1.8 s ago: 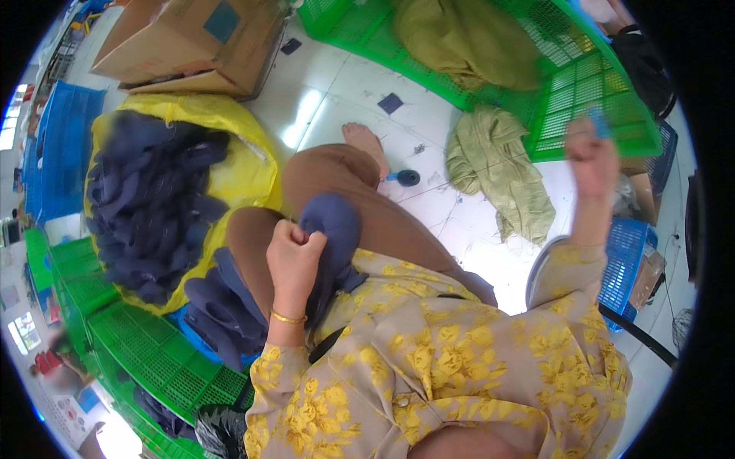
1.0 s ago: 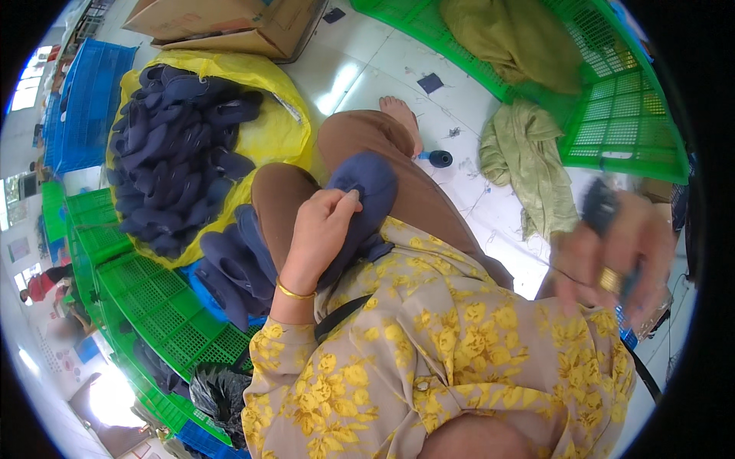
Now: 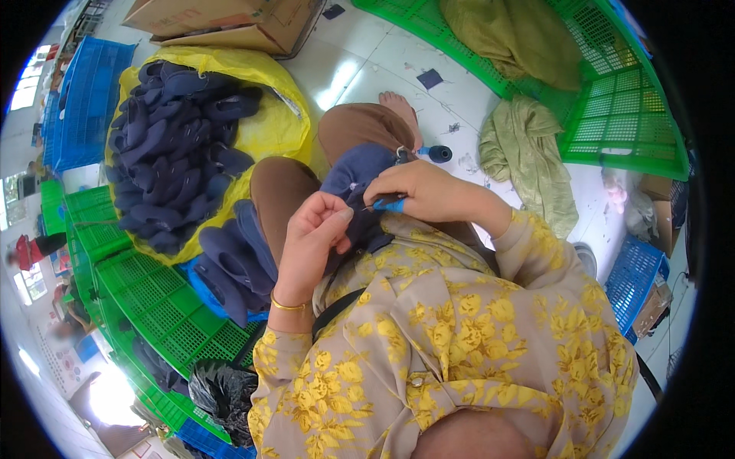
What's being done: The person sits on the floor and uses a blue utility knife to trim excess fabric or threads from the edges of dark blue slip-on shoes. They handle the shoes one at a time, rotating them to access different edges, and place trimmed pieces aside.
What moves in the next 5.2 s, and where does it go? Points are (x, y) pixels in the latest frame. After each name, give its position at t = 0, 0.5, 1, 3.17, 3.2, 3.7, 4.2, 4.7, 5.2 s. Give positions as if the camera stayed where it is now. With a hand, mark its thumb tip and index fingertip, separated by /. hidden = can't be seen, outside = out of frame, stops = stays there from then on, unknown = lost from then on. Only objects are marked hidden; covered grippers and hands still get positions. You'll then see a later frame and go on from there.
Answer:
navy slip-on shoe: (354, 189) (354, 186) (360, 188) (356, 186) (355, 185) (344, 207) (186, 201) hidden hidden
navy slip-on shoe: (233, 258) (233, 258) (233, 258) (233, 258) (233, 258) (233, 258) (233, 258) (239, 255) (222, 237)
dark thread snips: (396, 184) (399, 181) (447, 118) (386, 177) (386, 177) (393, 175) (447, 130) (517, 92) (559, 111)
left hand: (350, 213)/(350, 217) (356, 200)/(362, 199) (358, 202)/(356, 200) (348, 185)/(352, 190) (348, 185)/(352, 190) (329, 279)/(327, 257) (205, 271)/(202, 268) (233, 268)/(230, 266) (236, 265)/(230, 257)
right hand: (392, 201)/(369, 197) (387, 203)/(378, 194) (428, 113)/(422, 113) (387, 205)/(382, 188) (387, 205)/(382, 189) (398, 193)/(371, 183) (426, 139)/(419, 133) (513, 87)/(511, 88) (555, 101)/(557, 105)

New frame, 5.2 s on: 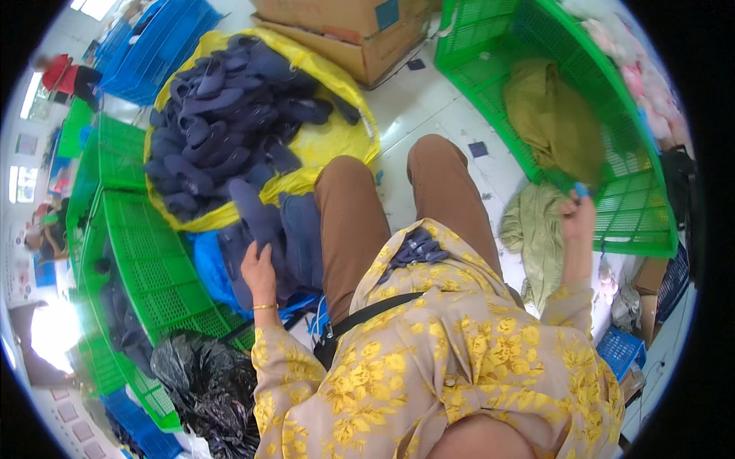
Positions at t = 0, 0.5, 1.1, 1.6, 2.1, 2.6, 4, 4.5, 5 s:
navy slip-on shoe: (256, 218) (263, 206) (306, 186) (339, 184) (363, 187) (393, 208) (407, 201) stops
dark thread snips: (580, 193) (574, 183) (568, 191) (560, 189) (556, 190) (551, 192) (475, 239) (460, 247) (453, 246)
small navy fabric bow: hidden hidden hidden hidden hidden hidden (422, 234) (422, 252) (413, 243)
left hand: (267, 246)/(262, 237) (278, 242)/(277, 235) (308, 237)/(307, 228) (328, 238)/(327, 229) (335, 238)/(346, 227) (351, 240)/(366, 228) (393, 236)/(406, 230) (406, 244)/(410, 242) (413, 256)/(412, 242)
right hand: (579, 184)/(579, 188) (567, 175)/(568, 176) (561, 183)/(563, 183) (551, 182)/(553, 182) (548, 183)/(549, 183) (542, 186)/(544, 184) (448, 244)/(448, 232) (439, 250)/(440, 237) (425, 258)/(426, 244)

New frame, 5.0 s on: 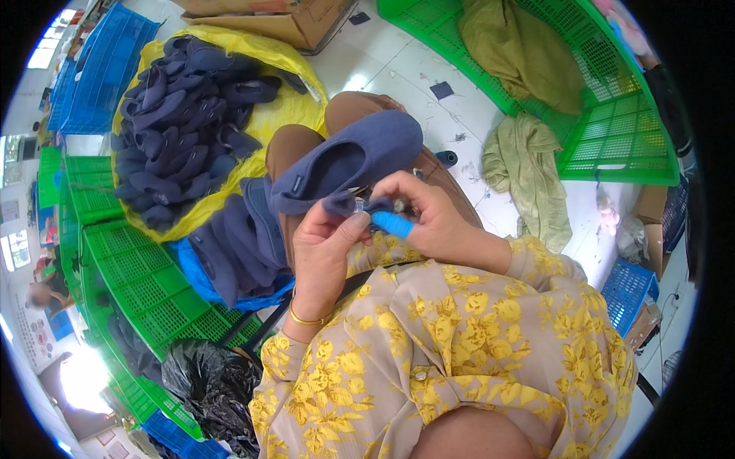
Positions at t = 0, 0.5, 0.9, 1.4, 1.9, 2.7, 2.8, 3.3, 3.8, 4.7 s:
dark thread snips: (408, 201) (410, 196) (420, 182) (422, 200) (418, 205) (419, 213) (419, 214) (423, 222) (422, 227) (414, 222)
small navy fabric bow: (359, 207) (365, 220) (363, 231) (365, 242) (369, 247) (372, 256) (371, 256) (373, 264) stops
left hand: (362, 221)/(359, 206) (361, 227)/(353, 211) (360, 243)/(355, 226) (356, 250)/(356, 239) (366, 258)/(358, 247) (364, 262)/(361, 256) (363, 264)/(361, 257) (364, 270)/(362, 265) (366, 270)/(366, 266) (376, 263)/(362, 253)
right hand: (377, 220)/(374, 205) (385, 227)/(378, 209) (397, 216)/(390, 203) (417, 235)/(386, 229) (418, 237)/(387, 233) (422, 243)/(386, 246) (420, 243)/(384, 246) (430, 245)/(388, 251) (430, 251)/(395, 257) (408, 248)/(387, 249)

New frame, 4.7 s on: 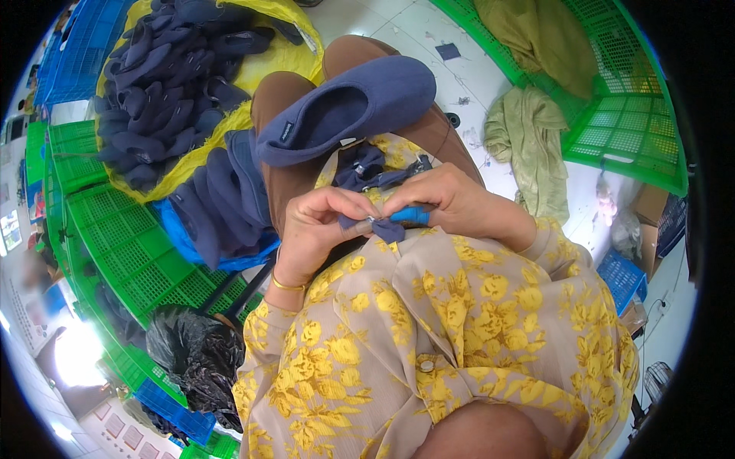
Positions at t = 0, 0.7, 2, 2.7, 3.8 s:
dark thread snips: (418, 184) (416, 178) (407, 171) (506, 91) (441, 143)
small navy fabric bow: (373, 224) (372, 209) (366, 205) (377, 194) (391, 151)
left hand: (372, 227)/(357, 215) (362, 206)/(364, 195) (368, 203)/(371, 193) (365, 193)/(372, 190) (397, 142)/(400, 156)
right hand: (409, 212)/(385, 212) (401, 209)/(385, 199) (389, 208)/(371, 200) (490, 88)/(476, 78) (414, 161)/(410, 160)

